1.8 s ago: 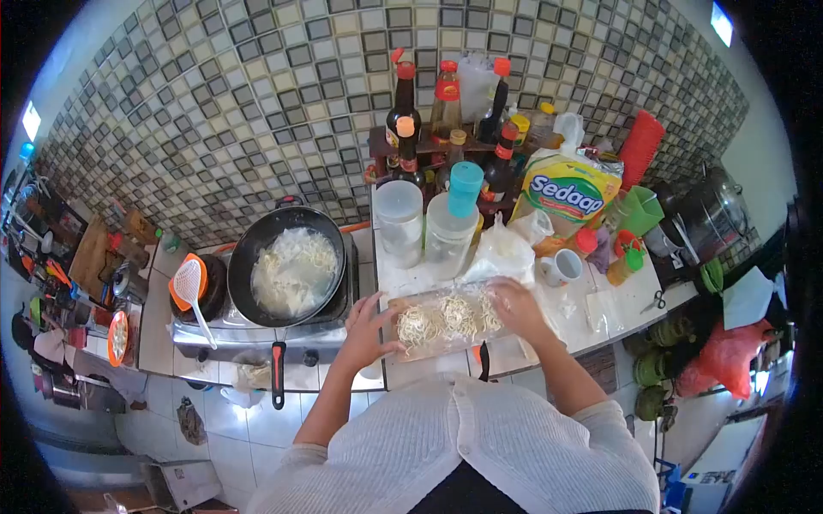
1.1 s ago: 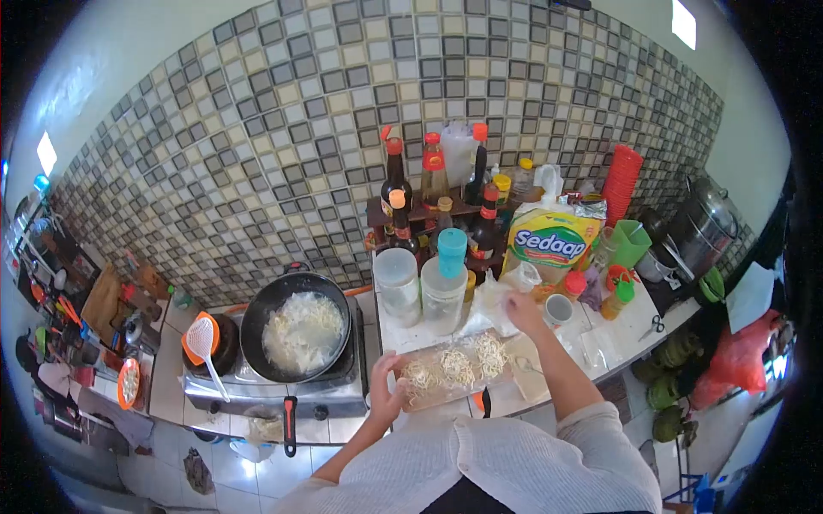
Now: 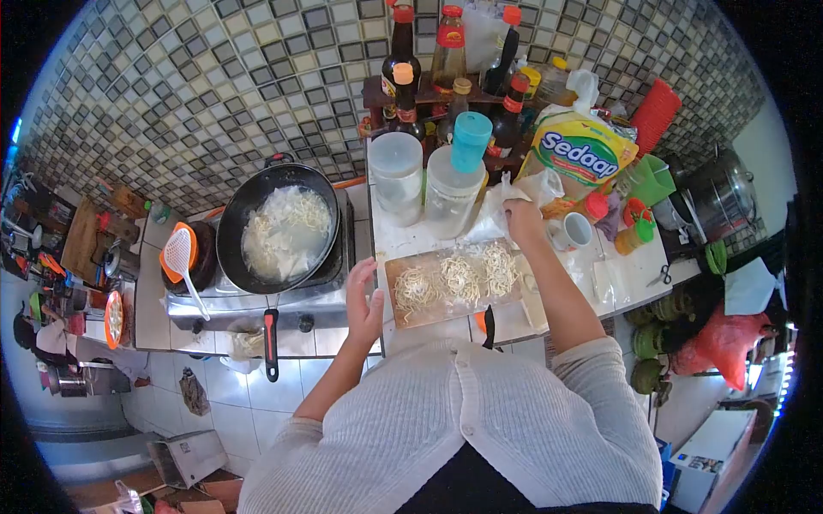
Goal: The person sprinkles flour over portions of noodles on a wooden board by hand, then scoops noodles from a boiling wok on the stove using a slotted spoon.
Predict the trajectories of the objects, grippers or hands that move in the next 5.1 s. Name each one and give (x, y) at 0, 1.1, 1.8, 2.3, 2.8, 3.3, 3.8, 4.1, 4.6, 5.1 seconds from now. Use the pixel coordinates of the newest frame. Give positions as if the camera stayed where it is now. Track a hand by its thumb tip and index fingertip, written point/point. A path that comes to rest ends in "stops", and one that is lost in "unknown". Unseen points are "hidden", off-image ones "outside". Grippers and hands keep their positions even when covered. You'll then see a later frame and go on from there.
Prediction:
right hand: (507, 214)/(504, 209) (503, 248)/(506, 245) (514, 255)/(514, 249) (513, 259)/(516, 252) (506, 260)/(508, 251) (415, 280)/(416, 271) (462, 270)/(466, 258) (491, 258)/(492, 250) (514, 255)/(513, 245) (434, 267)/(439, 260)

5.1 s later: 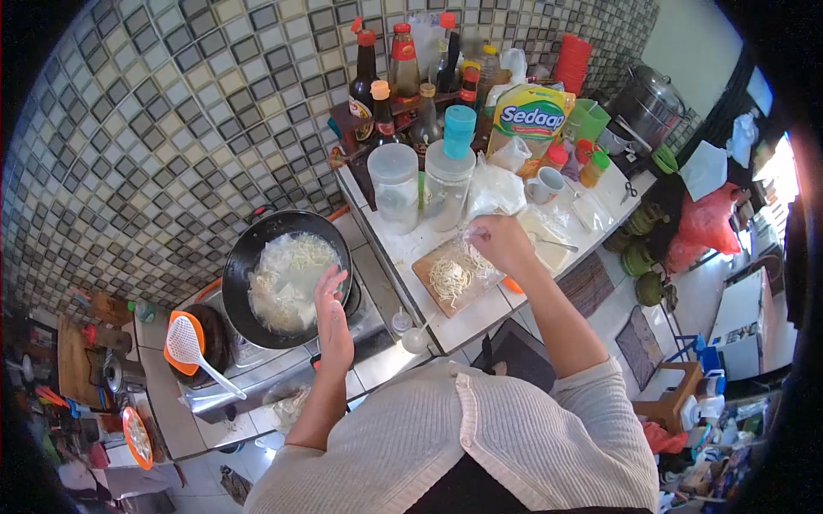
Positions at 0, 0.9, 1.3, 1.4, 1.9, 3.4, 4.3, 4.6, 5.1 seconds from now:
left hand: (332, 301)/(344, 274) (455, 356)/(469, 334) (462, 454)/(474, 442) (438, 448)/(448, 444) (345, 426)/(349, 414) (190, 401)/(189, 398) (211, 350)/(202, 313) (192, 363)/(189, 338) (185, 384)/(180, 386)
right hand: (472, 239)/(472, 233) (586, 367)/(586, 361) (565, 479)/(564, 473) (555, 495)/(555, 489) (519, 511)/(518, 505) (231, 326)/(239, 308) (282, 342)/(285, 342) (267, 336)/(272, 320) (275, 337)/(276, 322)

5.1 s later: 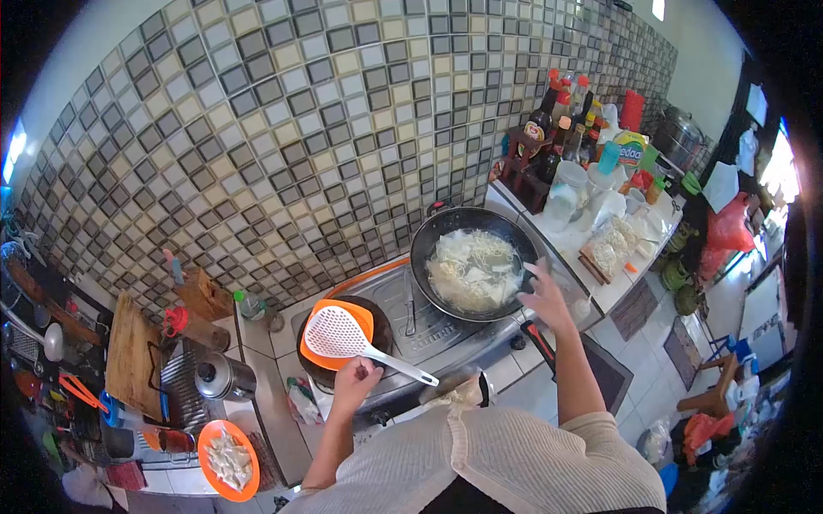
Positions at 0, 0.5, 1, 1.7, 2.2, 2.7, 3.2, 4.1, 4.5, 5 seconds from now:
white slotted spoon: (354, 341) (354, 341) (354, 341) (354, 341) (388, 289) (463, 256) (475, 238) (482, 240) stops
small steel knife: (410, 308) (410, 308) (410, 308) (410, 308) (410, 308) (406, 300) (365, 274) (217, 274) (206, 268) (188, 260)
left hand: (381, 370)/(370, 374) (398, 379)/(386, 346) (400, 369)/(395, 361) (418, 369)/(420, 368) (447, 349)/(449, 337) (418, 332)/(416, 319) (385, 307)/(379, 305) (232, 259)/(231, 268) (213, 242)/(212, 252) (167, 240)/(173, 244)
right hand: (528, 289)/(530, 276) (555, 288)/(556, 285) (502, 298)/(502, 285) (512, 304)/(508, 299) (451, 365)/(445, 351) (513, 326)/(503, 330) (525, 312)/(513, 318) (530, 313)/(519, 316) stops

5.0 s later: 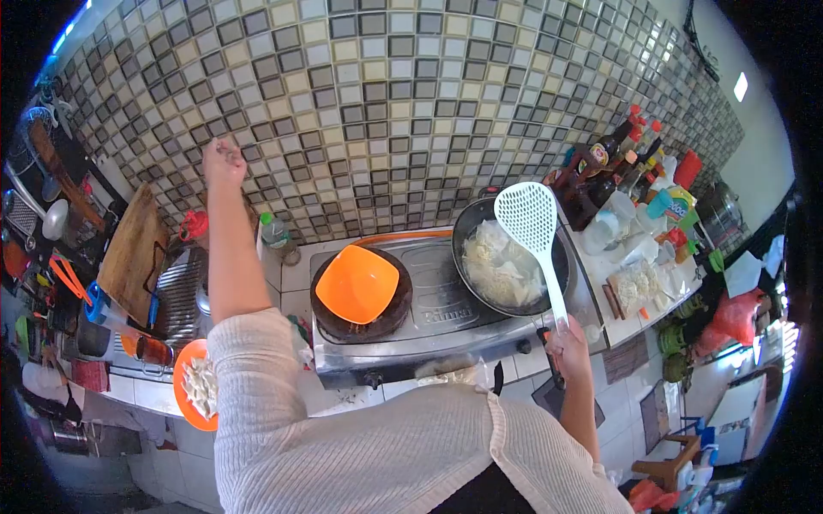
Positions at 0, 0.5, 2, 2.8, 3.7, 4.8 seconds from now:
white slotted spoon: (536, 240) (533, 235) (539, 233) (540, 232) (277, 172) (242, 192)
small steel knife: (227, 166) (212, 154) (208, 149) (196, 159) (216, 157) (209, 164)
left hand: (213, 139)/(218, 144) (212, 141)/(212, 144) (212, 150)/(204, 140) (202, 161)/(195, 152) (223, 156)/(215, 149) (214, 165)/(208, 158)
right hand: (563, 318)/(551, 319) (562, 314)/(550, 315) (567, 306)/(557, 308) (568, 306)/(557, 306) (334, 217)/(320, 193) (301, 239)/(280, 216)

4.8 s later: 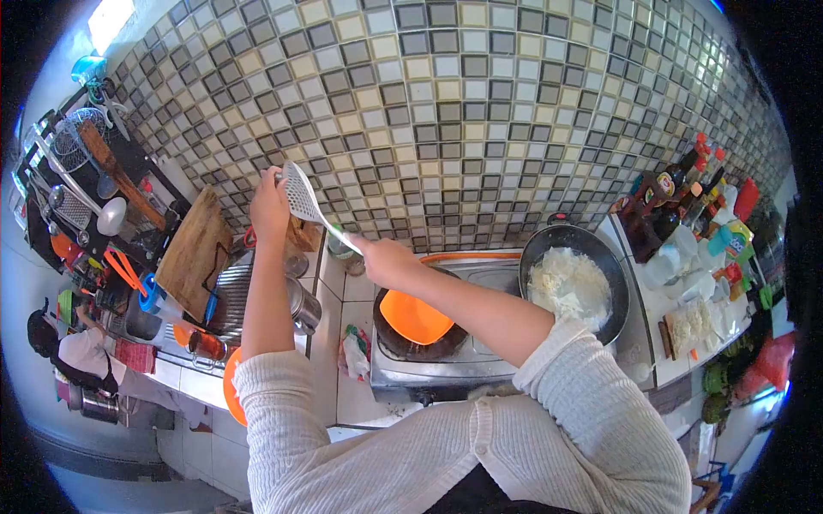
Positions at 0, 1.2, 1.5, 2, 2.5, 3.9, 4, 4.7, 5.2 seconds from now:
white slotted spoon: (312, 208) (545, 246) (542, 250) (503, 294) (496, 293) hidden hidden hidden hidden
small steel knife: (278, 177) hidden hidden hidden hidden (286, 178) (287, 178) (286, 158) (291, 164)
left hand: (283, 179)/(276, 171) (296, 204)/(278, 194) (296, 203)/(276, 195) (288, 200)/(272, 183) (295, 253)/(287, 255) (287, 214)/(265, 197) stops
right hand: (371, 260)/(351, 235) (579, 329)/(574, 308) (575, 330)/(571, 309) (519, 362)/(520, 338) (504, 368)/(502, 348) (276, 182)/(285, 180) (276, 181)/(285, 179) (277, 147)/(287, 145) (285, 155)/(292, 153)

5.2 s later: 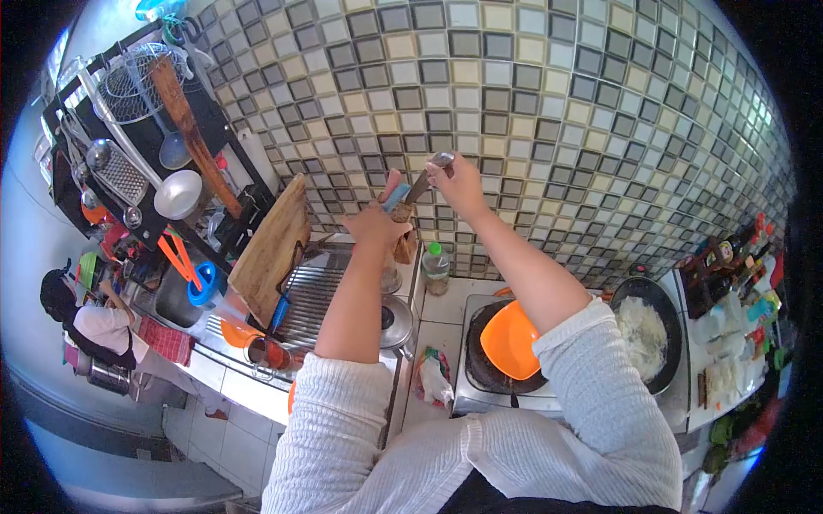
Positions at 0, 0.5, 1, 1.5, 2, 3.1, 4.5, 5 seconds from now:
white slotted spoon: hidden (581, 320) (581, 320) (590, 341) (599, 345) (706, 345) (701, 474) (673, 404)
small steel knife: (427, 176) (417, 196) (423, 192) (423, 192) hidden hidden hidden hidden
left hand: (413, 231)/(374, 203) (412, 231)/(375, 208) (422, 230)/(384, 198) (431, 229)/(392, 213) (589, 417)/(582, 404) (679, 435)/(674, 437) (657, 473)/(648, 474) (602, 445)/(595, 453)
right hand: (429, 166)/(434, 165) (410, 200)/(415, 199) (514, 290)/(508, 277) (610, 397)/(602, 389) (627, 444)/(619, 447) (691, 467)/(687, 457) unknown

